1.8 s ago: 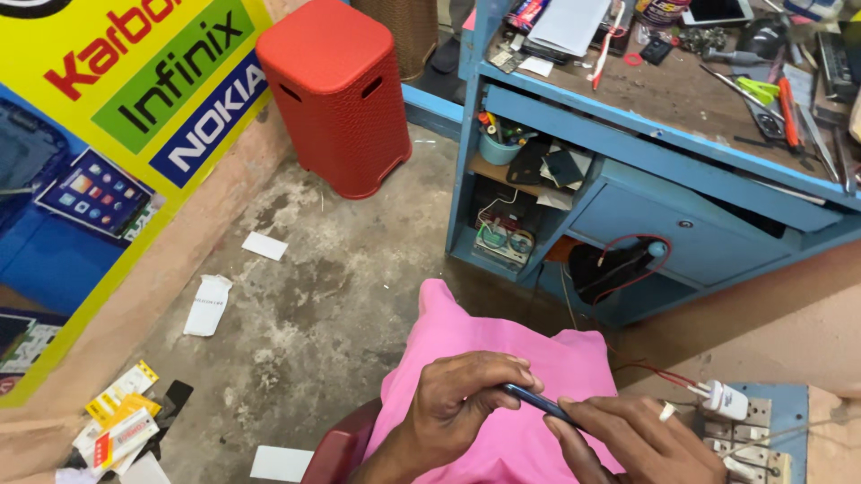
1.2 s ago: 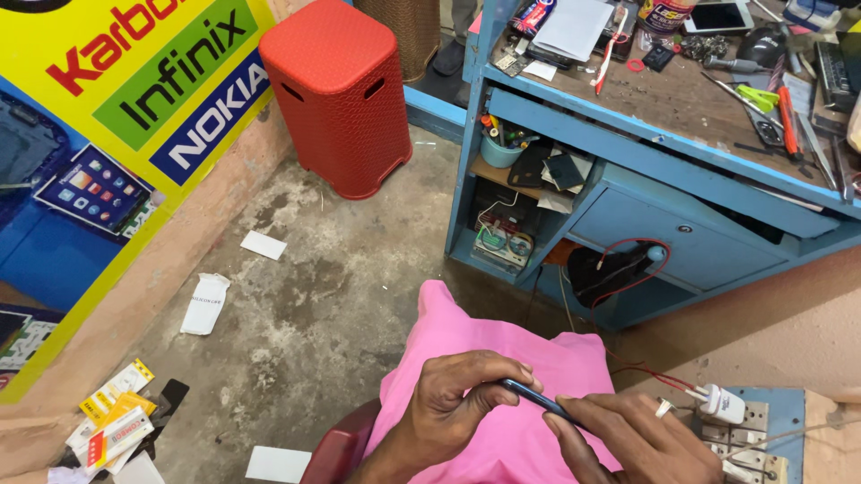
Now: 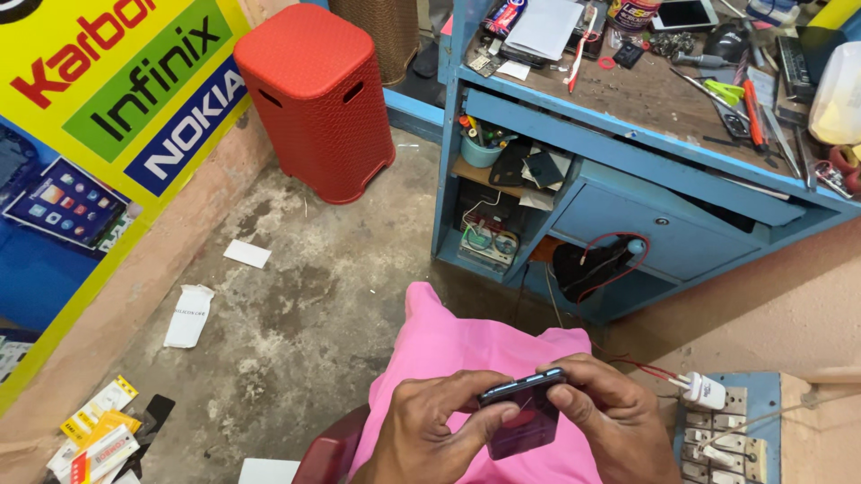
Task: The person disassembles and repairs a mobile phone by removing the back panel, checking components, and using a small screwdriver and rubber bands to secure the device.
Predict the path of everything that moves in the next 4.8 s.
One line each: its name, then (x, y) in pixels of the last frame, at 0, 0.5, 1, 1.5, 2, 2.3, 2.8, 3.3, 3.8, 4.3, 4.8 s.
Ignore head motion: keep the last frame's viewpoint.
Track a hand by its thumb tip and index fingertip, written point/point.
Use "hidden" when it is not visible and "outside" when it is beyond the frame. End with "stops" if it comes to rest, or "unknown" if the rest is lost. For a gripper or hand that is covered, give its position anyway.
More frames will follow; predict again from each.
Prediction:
dark smartphone with printed screen film: (521, 414) (521, 413) (519, 412) (519, 424) (525, 421) (527, 412) (535, 400) (535, 406) (532, 410) (549, 414) (549, 413)
left hand: (510, 415)/(511, 387) (497, 413)/(502, 387) (496, 417)/(497, 387) (496, 422)/(499, 389) (487, 414)/(495, 391) (488, 417)/(493, 388) (453, 412)/(459, 385) (457, 423)/(463, 395) (452, 432)/(460, 400) (477, 443)/(485, 406) (490, 435)/(490, 406)
right hand: (557, 394)/(544, 380) (555, 395)/(544, 381) (555, 404)/(544, 380) (547, 407)/(531, 383) (535, 421)/(525, 398) (546, 417)/(551, 374) (607, 411)/(602, 391) (611, 415)/(601, 389) (616, 418)/(602, 394) (618, 411)/(602, 388) (559, 428)/(566, 397)

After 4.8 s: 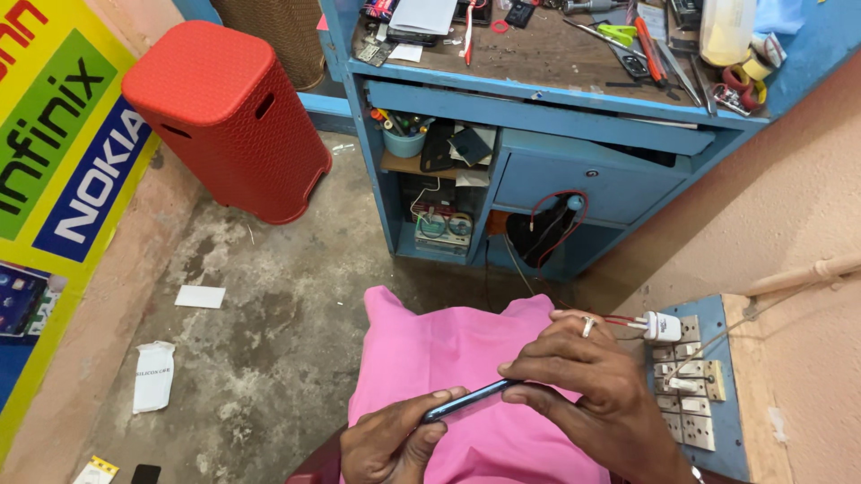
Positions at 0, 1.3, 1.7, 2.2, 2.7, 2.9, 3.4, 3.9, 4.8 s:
dark smartphone with printed screen film: (498, 389) (492, 396) (491, 395) (491, 391) (464, 413) (448, 406) (443, 408) (446, 334) (424, 360)
left hand: (446, 425)/(444, 396) (452, 430)/(443, 400) (451, 434)/(443, 402) (446, 430)/(440, 396) (413, 386)/(425, 363) (410, 379)/(427, 360) (419, 374)/(434, 348) (427, 371)/(373, 285) (382, 398)/(400, 366)
right hand: (508, 401)/(508, 369) (503, 403)/(504, 376) (503, 404)/(506, 375) (504, 407)/(510, 377) (471, 417)/(482, 412) (464, 426)/(478, 423) (461, 421)/(473, 412) (479, 314)/(471, 307) (497, 375)/(510, 342)

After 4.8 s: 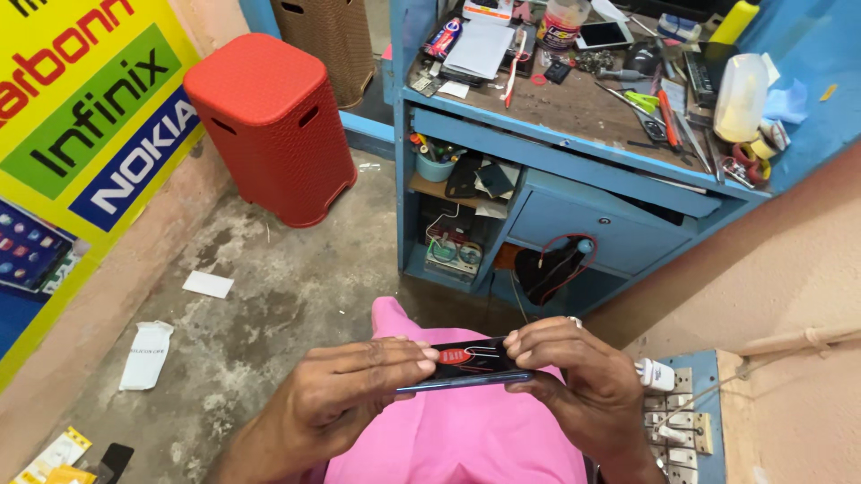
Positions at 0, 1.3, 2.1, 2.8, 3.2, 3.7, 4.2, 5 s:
dark smartphone with printed screen film: (444, 366) (400, 367) (402, 375) (428, 378) (425, 392) (428, 390) (422, 389) (418, 401)
left hand: (401, 395)/(425, 366) (392, 375)/(379, 316) (399, 396)/(379, 319) (391, 403)/(358, 335) (401, 435)/(409, 400) (405, 430)/(408, 398) (400, 427)/(399, 395) (391, 441)/(391, 404)
right hand: (508, 391)/(524, 361) (469, 419)/(490, 388) (470, 424)/(481, 399) (505, 399)/(513, 379) (498, 411)/(504, 390) (499, 412)/(507, 385) (493, 416)/(506, 384) (485, 432)/(505, 407)

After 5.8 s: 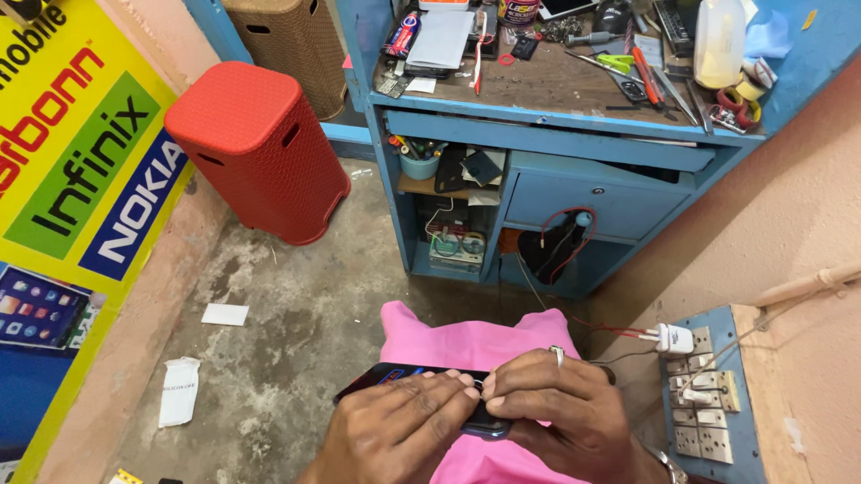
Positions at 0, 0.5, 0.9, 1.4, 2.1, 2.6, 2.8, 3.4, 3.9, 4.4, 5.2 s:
dark smartphone with printed screen film: (428, 398) (430, 401) (430, 398) (428, 402) (402, 374) (425, 345) (426, 332) (450, 345) (463, 354) (474, 360) (457, 368)
left hand: (454, 412)/(466, 388) (456, 420)/(467, 394) (453, 421)/(467, 394) (460, 419)/(471, 392) (449, 422)/(459, 382) (438, 425)/(445, 403) (432, 389)/(382, 336) (458, 372)/(445, 338) (460, 376)/(454, 342) (472, 383)/(460, 348) (448, 366)/(437, 335)
right hand: (495, 423)/(499, 405) (489, 428)/(492, 412) (487, 429)/(489, 414) (491, 429)/(493, 412) (506, 403)/(479, 391) (494, 397)/(476, 383) (488, 392)/(476, 379) (490, 409)/(479, 383) (491, 421)/(479, 390) (496, 425)/(484, 394) (483, 418)/(474, 401)

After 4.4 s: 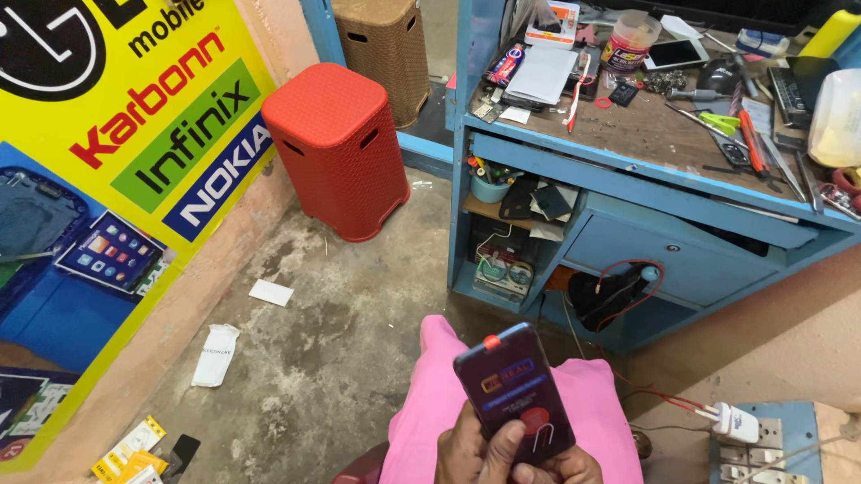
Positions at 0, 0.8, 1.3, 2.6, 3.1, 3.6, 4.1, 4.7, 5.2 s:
dark smartphone with printed screen film: (515, 398) (496, 402) (472, 359) (482, 345) (481, 336) (484, 346) (507, 358) (522, 359) (536, 340)
red rubber band: (604, 102) (604, 102) (604, 102) (496, 337) (489, 363) (509, 331) (529, 297) (538, 341) (544, 321)
left hand: (517, 422)/(508, 383) (496, 398)/(488, 364) (493, 366)/(481, 346) (479, 383)/(459, 324) (489, 365)/(495, 356) (489, 376)/(492, 350) (503, 388)/(488, 333) (518, 385)/(501, 340) (538, 363)/(511, 323)
right hand: (523, 470)/(514, 434) (509, 459)/(502, 439) unknown

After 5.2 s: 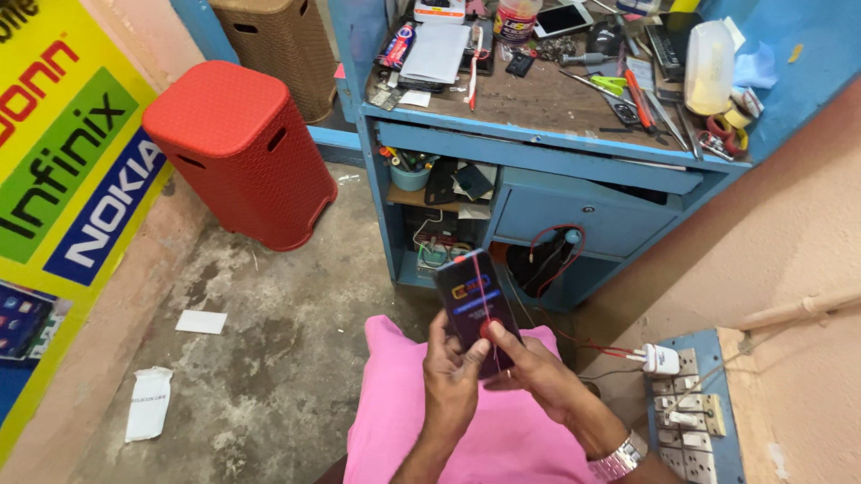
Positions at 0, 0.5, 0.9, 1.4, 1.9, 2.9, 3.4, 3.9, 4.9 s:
dark smartphone with printed screen film: (478, 316) (447, 288) (444, 299) (419, 313) (430, 330) (416, 335) (469, 357) (466, 404) (470, 393)
red rubber band: (483, 296) (445, 270) (438, 300) (417, 317) (428, 330) (416, 334) (440, 360) (468, 390) (471, 388)
left hand: (482, 339)/(452, 304) (459, 317)/(446, 294) (434, 315)/(411, 283) (429, 327)/(426, 263) (428, 323)/(460, 298) (419, 332)/(448, 310) (438, 367)/(401, 326) (466, 362)/(476, 355) (457, 357)/(469, 351)
right hand: (503, 331)/(478, 352) (485, 337)/(468, 329) (471, 353)/(478, 336) (486, 371)/(473, 337) (472, 368)/(484, 332) (479, 375)/(476, 341) (501, 361)/(501, 338) (511, 399)/(500, 349) (504, 388)/(500, 356)

